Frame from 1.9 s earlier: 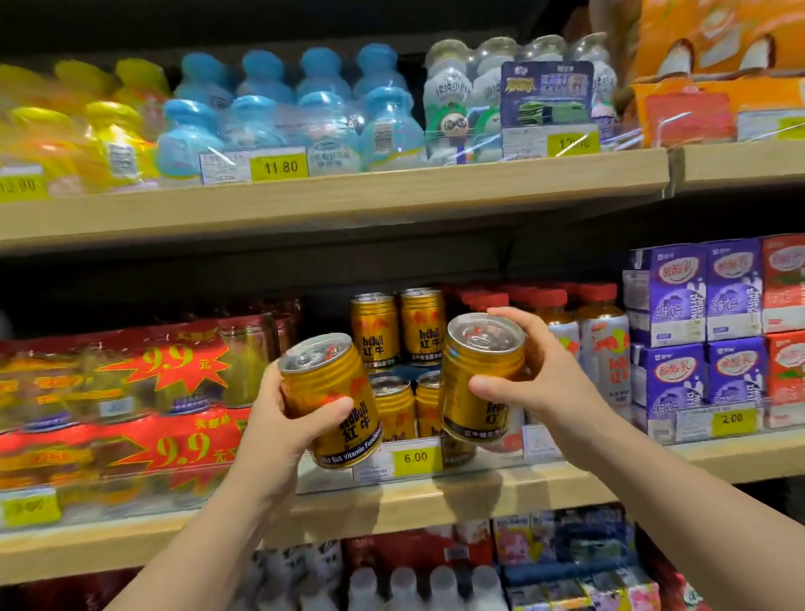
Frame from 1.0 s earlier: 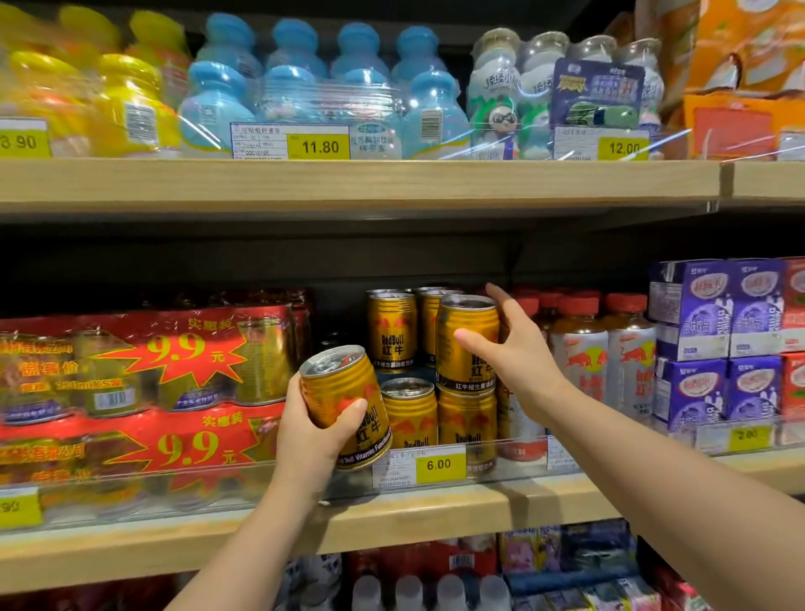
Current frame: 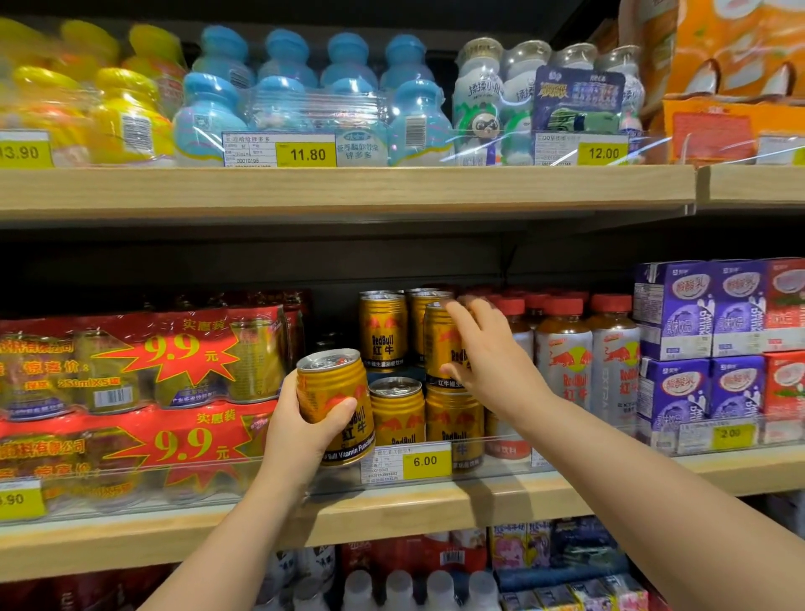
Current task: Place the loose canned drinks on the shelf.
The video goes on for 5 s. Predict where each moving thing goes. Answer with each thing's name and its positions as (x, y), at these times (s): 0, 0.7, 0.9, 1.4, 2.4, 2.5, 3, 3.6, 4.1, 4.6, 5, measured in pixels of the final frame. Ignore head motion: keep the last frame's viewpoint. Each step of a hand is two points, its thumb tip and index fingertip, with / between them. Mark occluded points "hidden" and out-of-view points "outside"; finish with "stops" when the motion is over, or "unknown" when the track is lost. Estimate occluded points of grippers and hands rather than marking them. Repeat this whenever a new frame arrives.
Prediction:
gold Red Bull can: (336, 407) (348, 390) (370, 345) (390, 340) (394, 348) (393, 349) (393, 349) (395, 350) (396, 346) (396, 346) hidden
left hand: (365, 399)/(331, 361) (384, 396)/(342, 336) (405, 356)/(357, 289) (404, 336)/(380, 305) (398, 339)/(376, 305) (395, 338)/(372, 307) (407, 400)/(374, 355) (411, 400)/(373, 365) (392, 424)/(380, 380) outside unknown
right hand: (438, 360)/(439, 294) (444, 360)/(442, 292) (444, 359)/(444, 289) (443, 358)/(445, 291) (446, 360)/(446, 292) (445, 360)/(445, 292) (450, 376)/(444, 292) (443, 376)/(442, 284) (487, 446)/(489, 374) outside outside

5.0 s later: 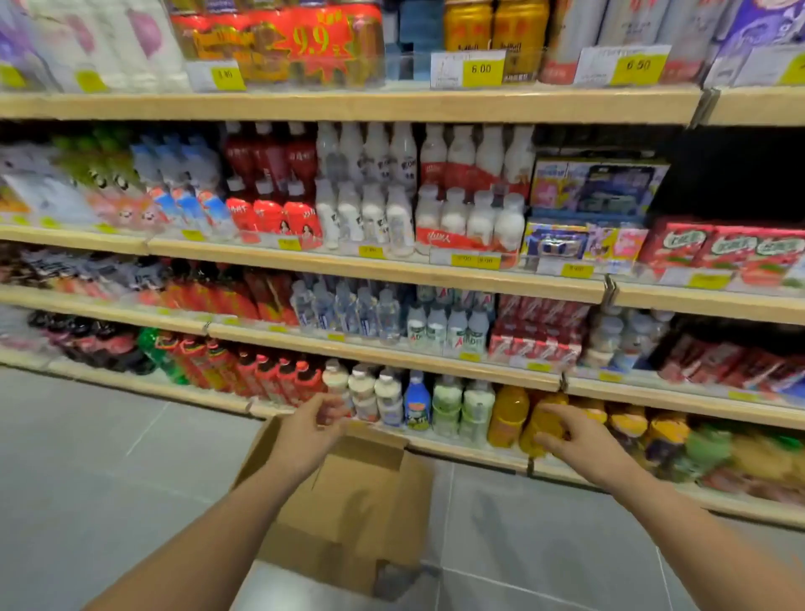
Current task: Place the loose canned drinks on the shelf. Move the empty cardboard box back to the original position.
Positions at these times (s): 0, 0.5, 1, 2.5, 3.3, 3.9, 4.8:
empty open cardboard box: (340, 504) (340, 504) (340, 504) (238, 495) outside outside outside
left hand: (347, 418)/(347, 404) (224, 489)/(231, 481) (241, 475)/(244, 475) (154, 551)/(156, 553) outside unknown
right hand: (532, 433)/(534, 402) (413, 537)/(421, 525) (327, 523)/(336, 522) (285, 502)/(282, 505) outside outside outside

